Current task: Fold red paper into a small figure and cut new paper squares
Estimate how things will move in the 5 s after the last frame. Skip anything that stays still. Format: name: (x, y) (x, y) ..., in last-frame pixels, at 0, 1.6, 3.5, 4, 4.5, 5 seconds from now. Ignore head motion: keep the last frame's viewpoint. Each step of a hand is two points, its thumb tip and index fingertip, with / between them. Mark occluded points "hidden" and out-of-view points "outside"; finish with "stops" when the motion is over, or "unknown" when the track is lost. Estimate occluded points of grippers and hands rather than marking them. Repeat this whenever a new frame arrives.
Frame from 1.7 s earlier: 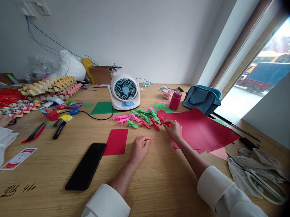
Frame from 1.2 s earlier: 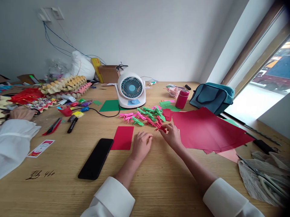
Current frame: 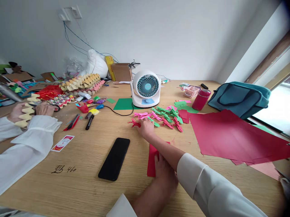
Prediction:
flat red paper squares: (154, 159) (194, 155) stops
left hand: (178, 167)/(174, 153) (219, 163)/(226, 182) (211, 161)/(214, 179) (213, 162)/(211, 177) (209, 161)/(206, 172) (207, 160)/(208, 175)
right hand: (136, 126)/(139, 123) (222, 191)/(202, 196) (208, 187)/(198, 197) (210, 190)/(196, 199) (209, 186)/(196, 197) (207, 185)/(196, 194)

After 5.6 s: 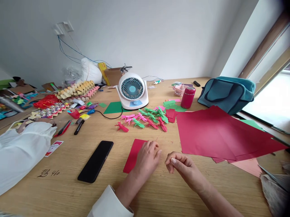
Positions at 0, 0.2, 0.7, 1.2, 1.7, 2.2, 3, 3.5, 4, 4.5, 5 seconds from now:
flat red paper squares: (135, 155) (142, 158) (141, 157) (140, 157) (141, 161) (149, 173) (145, 155) (152, 162) stops
red origami paper sheet: hidden hidden hidden hidden hidden hidden hidden (147, 152) (151, 151) stops
left hand: (160, 151)/(158, 149) (149, 149)/(141, 138) (148, 149)/(136, 136) (146, 150)/(134, 135) (148, 176)/(134, 156) (151, 191)/(147, 163) (139, 167)/(142, 170) (145, 163)/(146, 165) (148, 158)/(150, 160) (153, 157)/(155, 158) (152, 160)/(154, 163)
right hand: (170, 160)/(166, 166) (169, 158)/(165, 164) (166, 159)/(164, 166) (165, 159)/(164, 166) (161, 168)/(156, 164) (157, 178)/(151, 163) (159, 168)/(156, 166) (159, 159)/(159, 163) (164, 156)/(163, 160) (166, 156)/(167, 160) (167, 161)/(166, 163)

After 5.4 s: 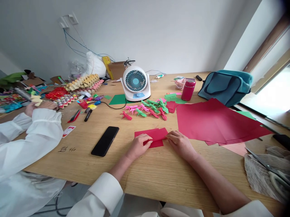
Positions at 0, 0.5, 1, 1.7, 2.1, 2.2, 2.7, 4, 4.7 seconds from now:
red origami paper sheet: (155, 134) (158, 130) (160, 130) (163, 129) (163, 129) (163, 129) (161, 129) (164, 133) (164, 134)
left hand: (152, 141)/(154, 141) (159, 130)/(161, 131) (158, 134)/(158, 134) (157, 134)/(157, 134) (159, 137)/(156, 128) (159, 137)/(156, 129) (152, 131)/(154, 130) (157, 136)/(161, 136) (162, 142)/(162, 139)
right hand: (168, 138)/(165, 140) (169, 134)/(166, 136) (172, 134)/(166, 133) (173, 133)/(172, 131) (174, 133)/(174, 130) (174, 133)/(173, 131) (173, 131)/(172, 128) (168, 140)/(169, 136) (170, 137)/(172, 136)

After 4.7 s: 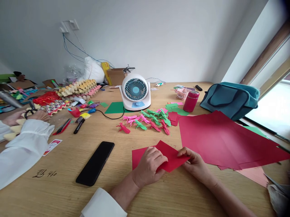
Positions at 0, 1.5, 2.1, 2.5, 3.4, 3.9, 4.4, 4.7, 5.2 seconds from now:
red origami paper sheet: (170, 157) (166, 173) (163, 176) (162, 177) (161, 173) (162, 173) (160, 174) (160, 172) (160, 171)
left hand: (167, 167)/(167, 163) (164, 159)/(164, 157) (162, 160)/(161, 160) (161, 160)/(160, 161) (160, 159)/(165, 162) (163, 160)/(164, 166) (166, 161)/(163, 166) (164, 159)/(161, 164) (163, 157)/(160, 161)
right hand: (177, 161)/(178, 159) (181, 166)/(180, 165) (178, 169)/(176, 168) (179, 179)/(173, 175) (175, 167)/(179, 169) (172, 167)/(179, 170) (175, 163)/(178, 166) (176, 159)/(178, 164) (176, 157)/(175, 154)

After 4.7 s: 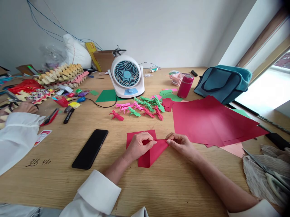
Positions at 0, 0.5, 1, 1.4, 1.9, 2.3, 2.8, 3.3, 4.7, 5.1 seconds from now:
red origami paper sheet: (152, 153) (152, 152) (155, 152) (155, 150) (156, 150) (156, 150) (155, 149) (155, 150) (154, 153) (154, 159)
left hand: (156, 141)/(153, 146) (155, 140)/(153, 143) (157, 142)/(154, 145) (156, 141)/(154, 144) (156, 141)/(153, 143) (155, 140)/(152, 143) (155, 140)/(151, 143) (155, 140)/(151, 143) (157, 143)/(157, 138) (160, 147)/(161, 142)
right hand: (167, 141)/(169, 145) (167, 139)/(167, 137) (166, 140)/(165, 139) (167, 138)/(165, 138) (168, 137)/(168, 140) (170, 135)/(168, 141) (170, 136)/(166, 137) (170, 136)/(167, 138) (165, 141)/(164, 138) (163, 146)/(161, 141)

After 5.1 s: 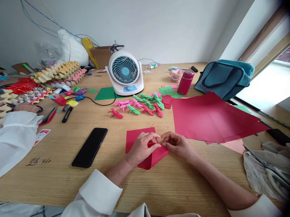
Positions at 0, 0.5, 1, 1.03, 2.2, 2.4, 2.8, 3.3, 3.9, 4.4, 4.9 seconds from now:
flat red paper squares: (134, 136) (134, 136) (133, 137) (133, 137) (122, 138) (126, 139) stops
red origami paper sheet: (154, 157) (162, 146) (164, 145) (164, 145) (157, 150) (159, 150) (166, 150) (162, 148) (161, 147) (163, 147) (165, 147)
left hand: (160, 145)/(160, 140) (151, 134)/(155, 135) (153, 141)/(155, 134) (153, 141)/(155, 134) (144, 137)/(143, 135) (153, 138)/(155, 137) (166, 152)/(166, 148) (171, 161)/(167, 147) (169, 161)/(166, 146) stops
right hand: (163, 144)/(161, 139) (171, 136)/(170, 133) (173, 135)/(170, 134) (172, 135)/(170, 134) (167, 140)/(165, 140) (166, 141)/(164, 140) (166, 141)/(163, 141) (168, 141)/(164, 140) (168, 141)/(163, 141) (174, 142)/(169, 141) (181, 158)/(171, 150)

